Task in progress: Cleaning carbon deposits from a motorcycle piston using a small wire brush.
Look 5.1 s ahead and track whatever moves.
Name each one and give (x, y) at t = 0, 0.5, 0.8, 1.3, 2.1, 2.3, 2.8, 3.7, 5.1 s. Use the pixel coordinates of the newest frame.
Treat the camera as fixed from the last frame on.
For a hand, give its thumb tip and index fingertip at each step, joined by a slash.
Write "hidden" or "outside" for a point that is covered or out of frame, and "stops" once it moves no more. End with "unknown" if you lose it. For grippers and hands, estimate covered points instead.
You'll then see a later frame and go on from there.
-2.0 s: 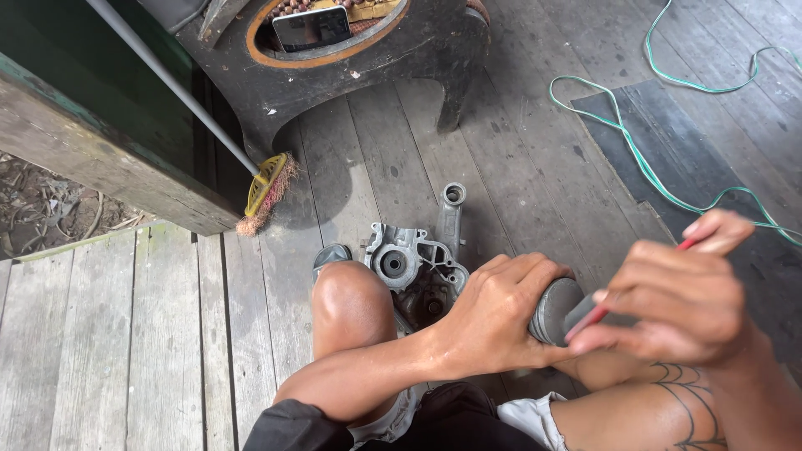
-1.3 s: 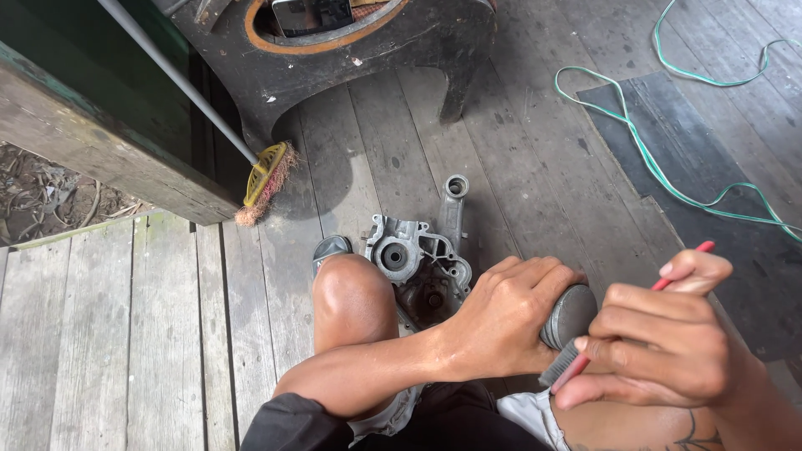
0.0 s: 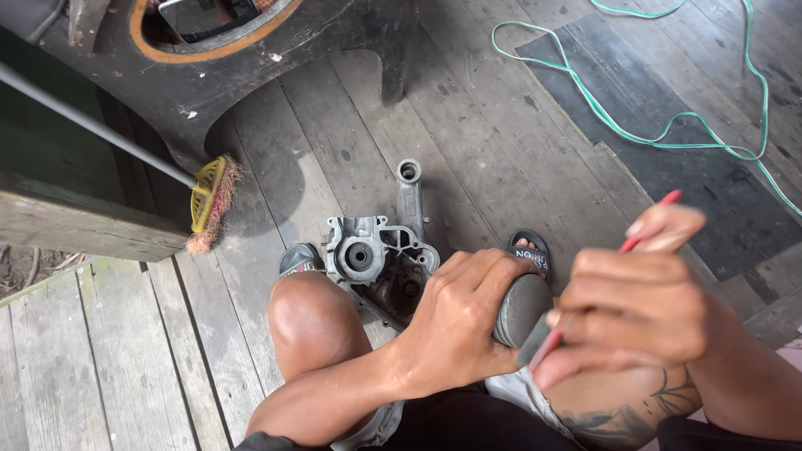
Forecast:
gray metal piston: (523, 309) (522, 303) (524, 303) (523, 301) (521, 299) (518, 296) (519, 292) stops
small red-handled wire brush: (553, 337) (569, 303) (552, 336) (561, 323) (552, 328) (569, 289) (549, 321) (544, 331) (556, 316)
left hand: (546, 341)/(535, 270) (546, 335)/(528, 265) (544, 335)/(528, 266) (540, 333)/(528, 263) (541, 322)/(523, 262) (543, 326)/(522, 259) (541, 318)/(522, 261) (540, 317)/(521, 260) (533, 322)/(517, 259)
right hand: (523, 374)/(561, 337) (534, 347)/(572, 310) (523, 370)/(562, 340) (527, 359)/(569, 329) (526, 359)/(563, 329) (534, 327)/(575, 294) (523, 354)/(557, 319) (519, 360)/(560, 328) (525, 352)/(562, 316)

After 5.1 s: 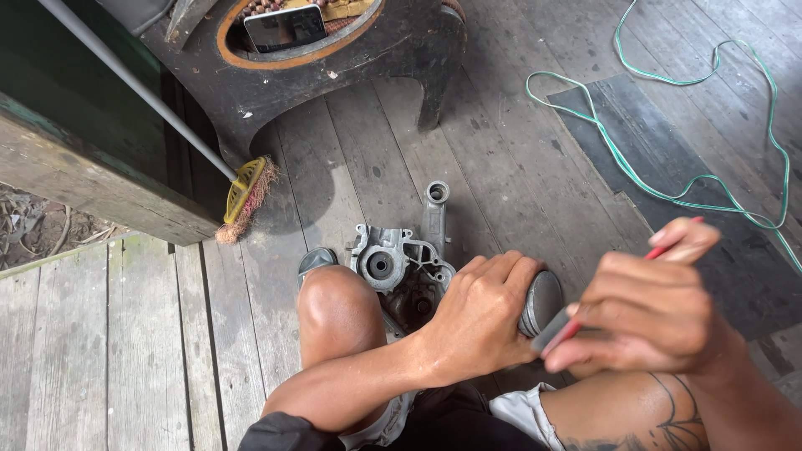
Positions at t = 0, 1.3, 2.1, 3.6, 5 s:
gray metal piston: (541, 302) (542, 303) (543, 313) (543, 319) (541, 319)
small red-handled wire brush: (571, 327) (583, 311) (585, 321) (579, 348) (589, 313)
left hand: (547, 334)/(538, 272) (556, 336)/(546, 273) (561, 343)/(552, 277) (557, 345)/(555, 282) (567, 340)/(556, 281)
right hand: (539, 357)/(577, 328) (544, 354)/(581, 321) (554, 361)/(584, 327) (555, 376)/(585, 338) (564, 339)/(592, 311)

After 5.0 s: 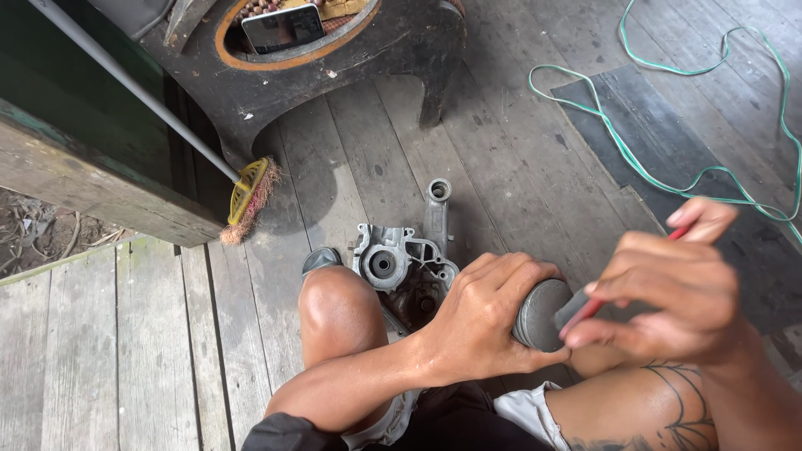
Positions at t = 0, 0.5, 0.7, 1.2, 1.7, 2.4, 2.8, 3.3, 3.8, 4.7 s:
gray metal piston: (541, 314) (545, 316) (545, 312) (543, 312) (542, 309) (541, 308) (543, 315) (531, 294) (530, 296) (523, 285)
small red-handled wire brush: (590, 307) (605, 293) (586, 330) (582, 325) (570, 334) (558, 330) (573, 288) (555, 349) (594, 259) (566, 325)
left hand: (568, 335)/(556, 275) (568, 337)/(557, 276) (550, 341)/(556, 275) (563, 341)/(556, 276) (559, 348)/(556, 276) (567, 344)/(555, 279) (564, 331)/(554, 274) (558, 323)/(541, 259) (551, 312)/(544, 254) (549, 313)/(535, 248)
right hand: (565, 335)/(594, 306) (571, 327)/(603, 300) (561, 358)/(590, 323) (557, 356)/(590, 320) (542, 371)/(575, 336) (534, 363)/(568, 334) (552, 302)/(585, 289) (547, 380)/(566, 349) (574, 274)/(581, 263) (548, 342)/(567, 327)

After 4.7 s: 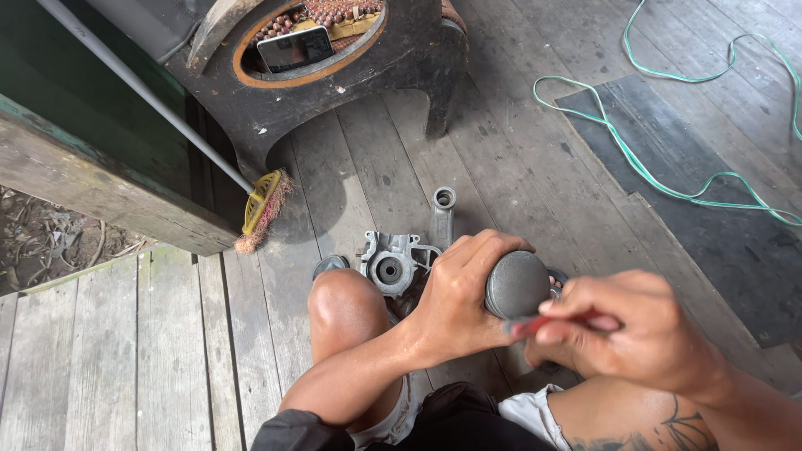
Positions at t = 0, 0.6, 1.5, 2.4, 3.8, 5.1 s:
gray metal piston: (516, 284) (518, 293) (516, 290) (511, 282) (532, 292) (521, 313)
small red-handled wire brush: (558, 323) (551, 297) (568, 299) (596, 305) (558, 307) (564, 308)
left hand: (541, 312)/(526, 249) (544, 317)/(529, 256) (543, 316)/(528, 254) (542, 298)/(522, 244) (552, 326)/(540, 260) (546, 338)/(536, 271)
right hand: (540, 339)/(559, 325) (542, 313)/(561, 299) (555, 317)/(576, 304) (587, 327)/(602, 309) (545, 328)/(563, 312) (557, 316)/(577, 303)

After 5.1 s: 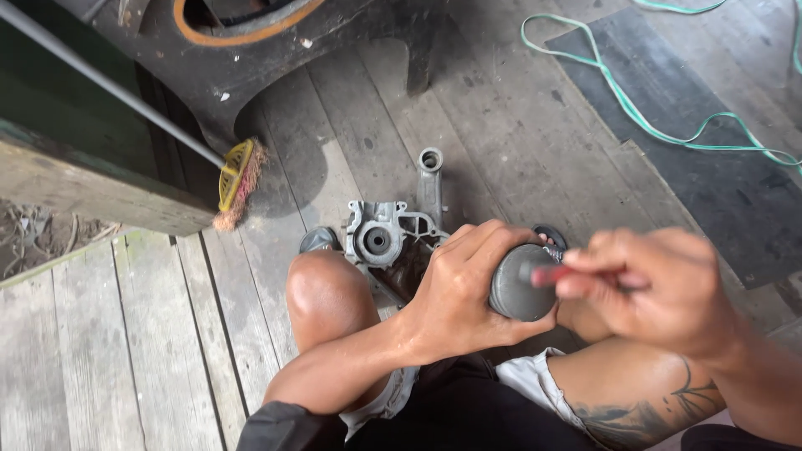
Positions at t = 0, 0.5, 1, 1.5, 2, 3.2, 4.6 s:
gray metal piston: (521, 283) (520, 297) (524, 301) (525, 306) (529, 308) (519, 290) (517, 291)
small red-handled wire brush: (566, 273) (543, 346) (550, 351) (598, 329) (575, 355) (595, 300) (610, 289)
left hand: (548, 307)/(537, 237) (540, 321)/(529, 254) (546, 320)/(530, 254) (550, 321)/(534, 260) (542, 296)/(538, 261) (521, 249)/(518, 238) (518, 260)/(516, 240)
right hand: (558, 282)/(581, 268) (543, 365)/(562, 334) (553, 365)/(567, 331) (600, 352)/(591, 322) (597, 354)/(573, 360) (586, 317)/(612, 288) (600, 295)/(631, 281)

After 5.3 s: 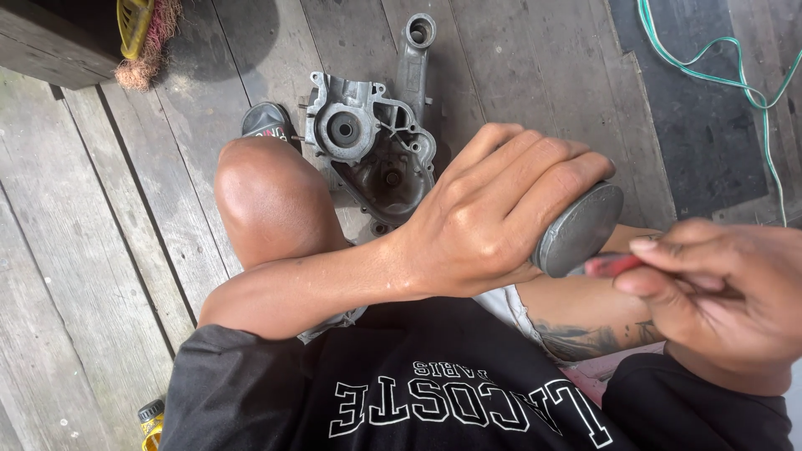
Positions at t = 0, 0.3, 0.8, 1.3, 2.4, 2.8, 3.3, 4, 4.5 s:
gray metal piston: (578, 229) (586, 247) (563, 217) (575, 221) (548, 208) (572, 250) (558, 227) (580, 260) (548, 209)
small red-handled wire brush: (623, 263) (702, 150) (633, 250) (654, 249) (661, 236) (619, 224) (640, 225) (623, 222) (630, 222)
left hand: (588, 201)/(606, 160) (596, 228)/(615, 177) (594, 236)/(590, 156) (611, 250)/(597, 158) (576, 235)/(570, 143) (583, 253)/(594, 181) (586, 235)/(585, 161) (594, 257)/(606, 200) (586, 228)/(576, 144)
right hand: (610, 283)/(644, 257) (673, 147)/(717, 145) (612, 262)/(655, 242) (633, 264)/(681, 247) (637, 238)/(671, 234) (601, 225)/(639, 222) (625, 235)/(666, 230) (612, 228)/(652, 223) (617, 225)/(656, 228)

